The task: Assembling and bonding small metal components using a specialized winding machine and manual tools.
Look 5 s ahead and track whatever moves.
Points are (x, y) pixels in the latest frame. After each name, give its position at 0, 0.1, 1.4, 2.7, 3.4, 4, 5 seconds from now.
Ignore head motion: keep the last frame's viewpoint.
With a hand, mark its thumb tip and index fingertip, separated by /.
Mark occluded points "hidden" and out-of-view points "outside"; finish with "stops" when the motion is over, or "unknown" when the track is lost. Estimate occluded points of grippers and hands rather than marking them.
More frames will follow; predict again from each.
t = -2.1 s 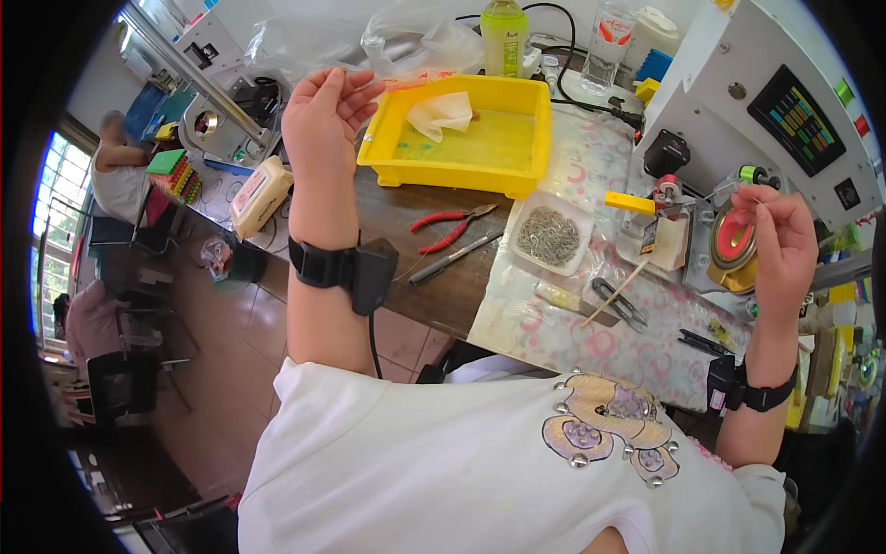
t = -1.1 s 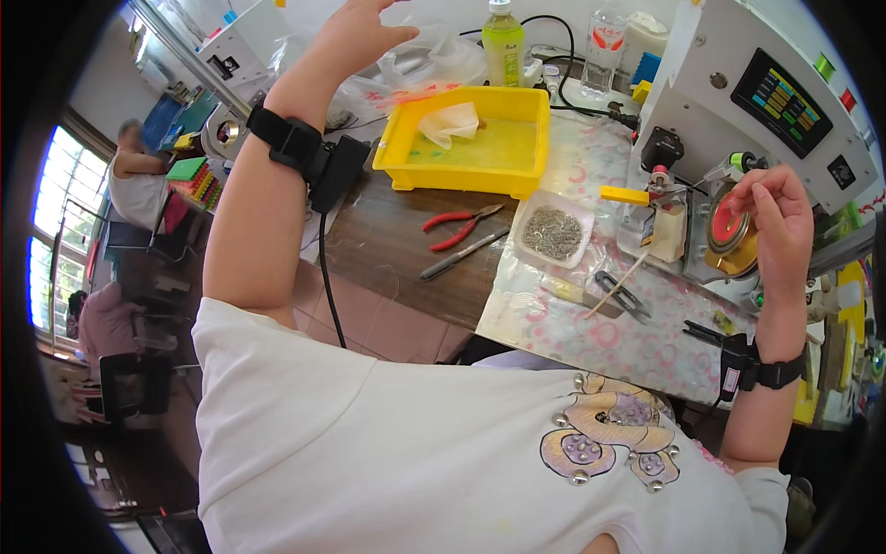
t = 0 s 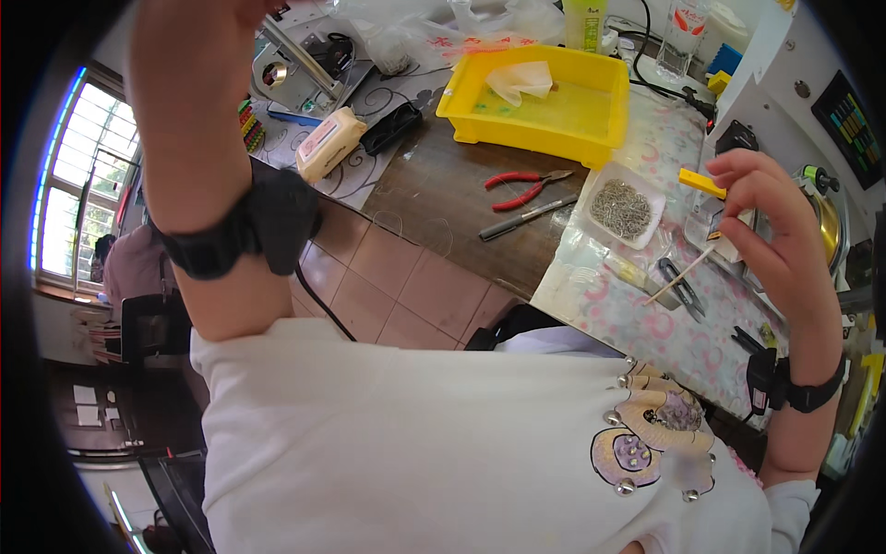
thin clear fishing line: (392, 226) (399, 219) (434, 211) (776, 210) (786, 203) (752, 196) (761, 189)
left hand: outside (342, 116)/(344, 92) (450, 266)/(459, 237) (537, 129)/(526, 137) (550, 97)/(545, 88) (742, 197)/(746, 189) (756, 179)/(754, 176)
right hand: (733, 226)/(741, 218) (769, 228)/(774, 224) (821, 210)/(821, 212) (791, 216)/(794, 212) (798, 213)/(799, 205) (752, 210)/(767, 190) (764, 192)/(760, 198)

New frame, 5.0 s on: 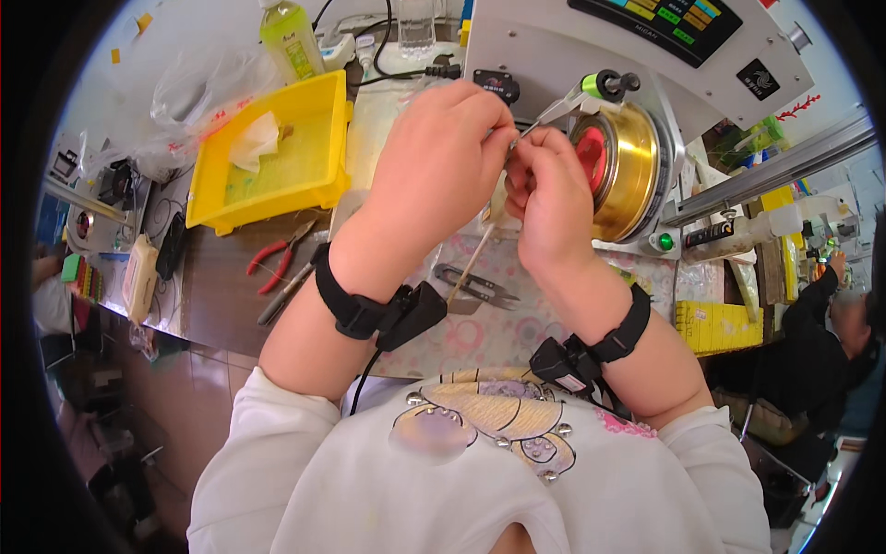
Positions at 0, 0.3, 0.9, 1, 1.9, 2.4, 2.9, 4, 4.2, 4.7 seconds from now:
left hand: (502, 135)/(499, 133) (500, 136)/(497, 132) (478, 151)/(501, 136) (479, 149)/(504, 135) (470, 72)/(517, 120) (466, 77)/(512, 139) (471, 87)/(506, 135) (480, 85)/(499, 133) (475, 81)/(516, 136) (476, 81)/(516, 138)

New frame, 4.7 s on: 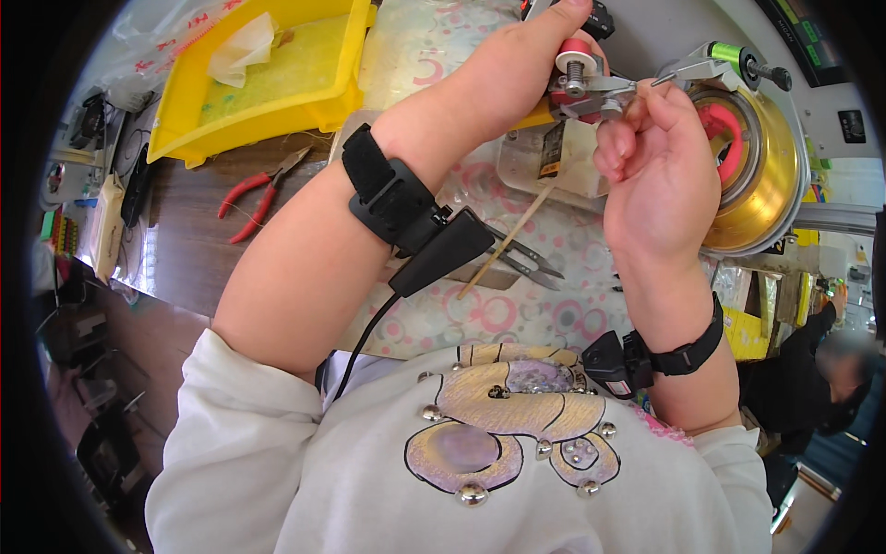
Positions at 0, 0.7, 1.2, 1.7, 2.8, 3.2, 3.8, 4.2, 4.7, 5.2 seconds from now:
thin clear fishing line: (638, 86) (557, 168) hidden hidden hidden hidden hidden hidden (853, 296) (810, 258)
left hand: outside/(604, 78) outside unknown
right hand: (653, 96)/(634, 112) (559, 161)/(578, 170) (313, 326)/(313, 214) (315, 317)/(332, 247) (768, 414)/(778, 392) (798, 414)/(815, 388) unknown

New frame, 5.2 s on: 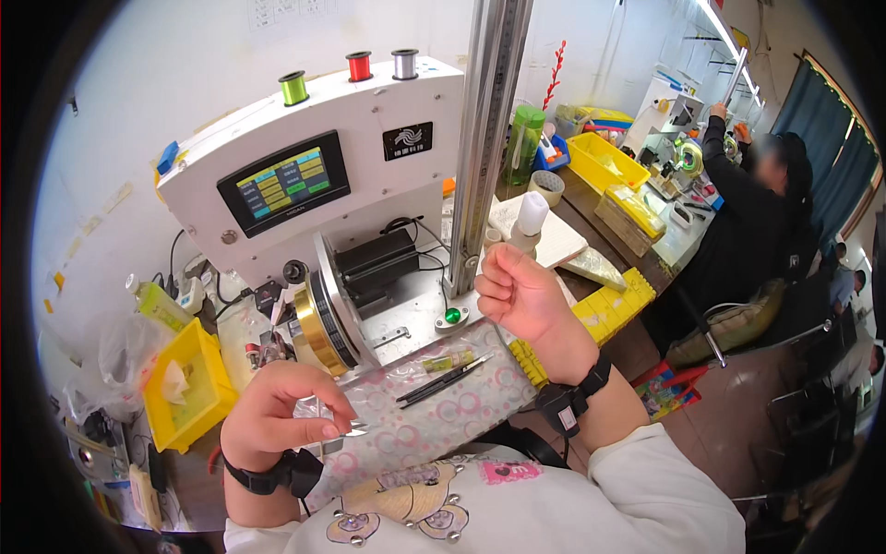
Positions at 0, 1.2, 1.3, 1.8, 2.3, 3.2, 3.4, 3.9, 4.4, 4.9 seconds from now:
thin clear fishing line: (491, 252) (469, 269) (469, 269) (470, 270) (462, 269) (348, 292) (348, 296) (391, 316) (402, 305) (398, 308)
left hand: (338, 435)/(343, 420) (316, 433)/(337, 413) (316, 432)/(338, 412) (314, 441)/(334, 419) (311, 446)/(326, 426) (320, 371)/(335, 328) (317, 368)/(339, 337) (293, 348)/(310, 320) (295, 354)/(303, 341) (279, 370)/(285, 381)
right hand: (499, 250)/(515, 266) (476, 267)/(471, 273) (474, 268)/(470, 273) (475, 274)/(470, 272) (465, 277)/(462, 274) (342, 291)/(336, 297) (335, 305)/(326, 307) (432, 319)/(434, 303) (470, 271)/(486, 250) (470, 266)/(482, 248)

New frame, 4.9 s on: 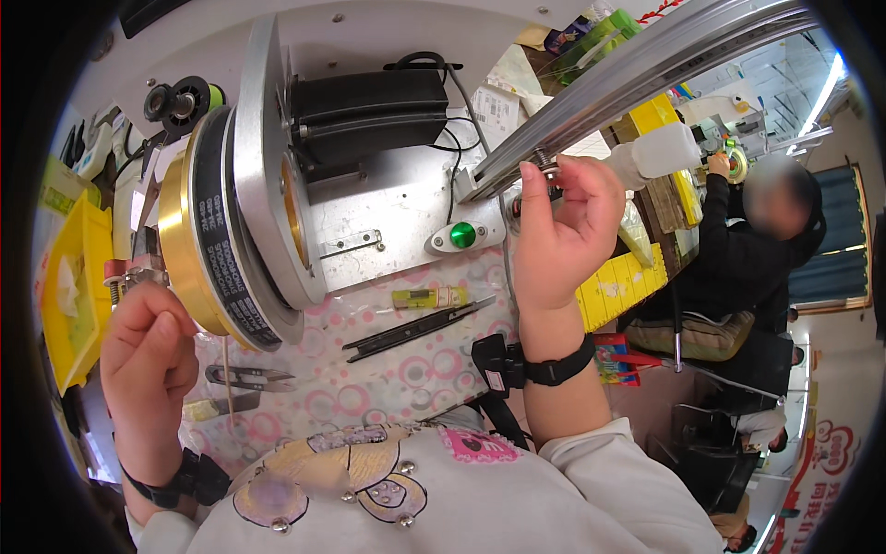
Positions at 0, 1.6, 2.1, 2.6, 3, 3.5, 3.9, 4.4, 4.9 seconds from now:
thin clear fishing line: (395, 215) (383, 207) (409, 218) (228, 272) (125, 318) (102, 243) (137, 237) (148, 321) (105, 270)
green thread spool with black knob: (192, 104) (192, 104) (192, 104) (192, 104) (192, 104) (192, 104) (192, 104) (192, 104) (212, 100)
left hand: (161, 307)/(172, 324) (121, 334)/(134, 347) unknown
right hand: (523, 172)/(562, 157) (526, 181)/(604, 164) (530, 198)/(612, 176) (528, 194)/(598, 167) (564, 193)/(615, 177) (568, 198)/(617, 177) (588, 199)/(629, 182) (572, 159)/(629, 64) (203, 125)/(237, 77)

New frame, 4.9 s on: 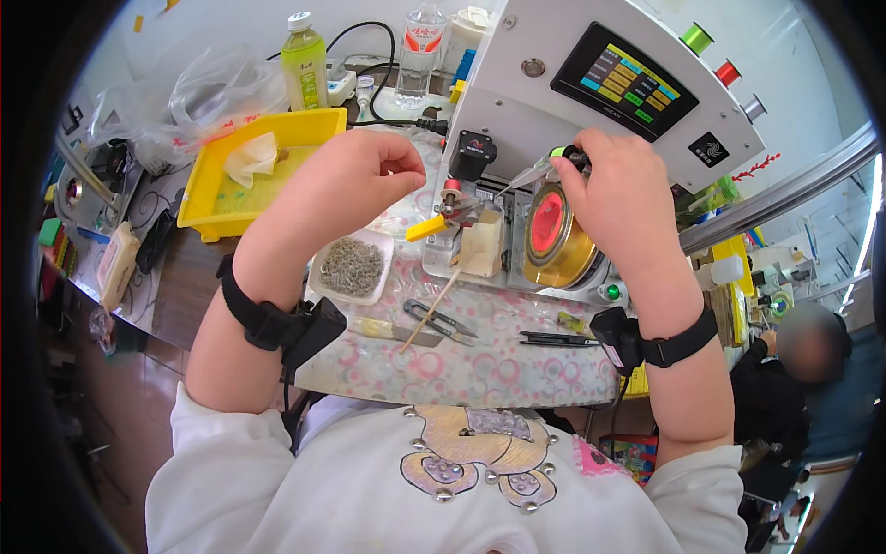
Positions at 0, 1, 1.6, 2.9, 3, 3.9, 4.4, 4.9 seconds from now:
thin clear fishing line: (424, 179) hidden (493, 196) (513, 200) (511, 226) (479, 260) (476, 195) (495, 213)
green thread spool with black knob: (568, 158) (548, 163) (564, 159) (568, 155) stops
left hand: (412, 180)/(405, 177) (156, 91)/(159, 97) (481, 195)/(473, 202) (498, 202)/(495, 201) (495, 224)/(490, 222) (461, 341)/(458, 337) (457, 155)/(459, 157) (496, 196)/(496, 208)
right hand: (562, 167)/(586, 158) (555, 180)/(573, 171) (568, 168)/(569, 142) (572, 167)/(564, 125) (571, 171)/(555, 133) (487, 236)/(471, 237) (480, 226)/(468, 237) (487, 208)/(476, 214)

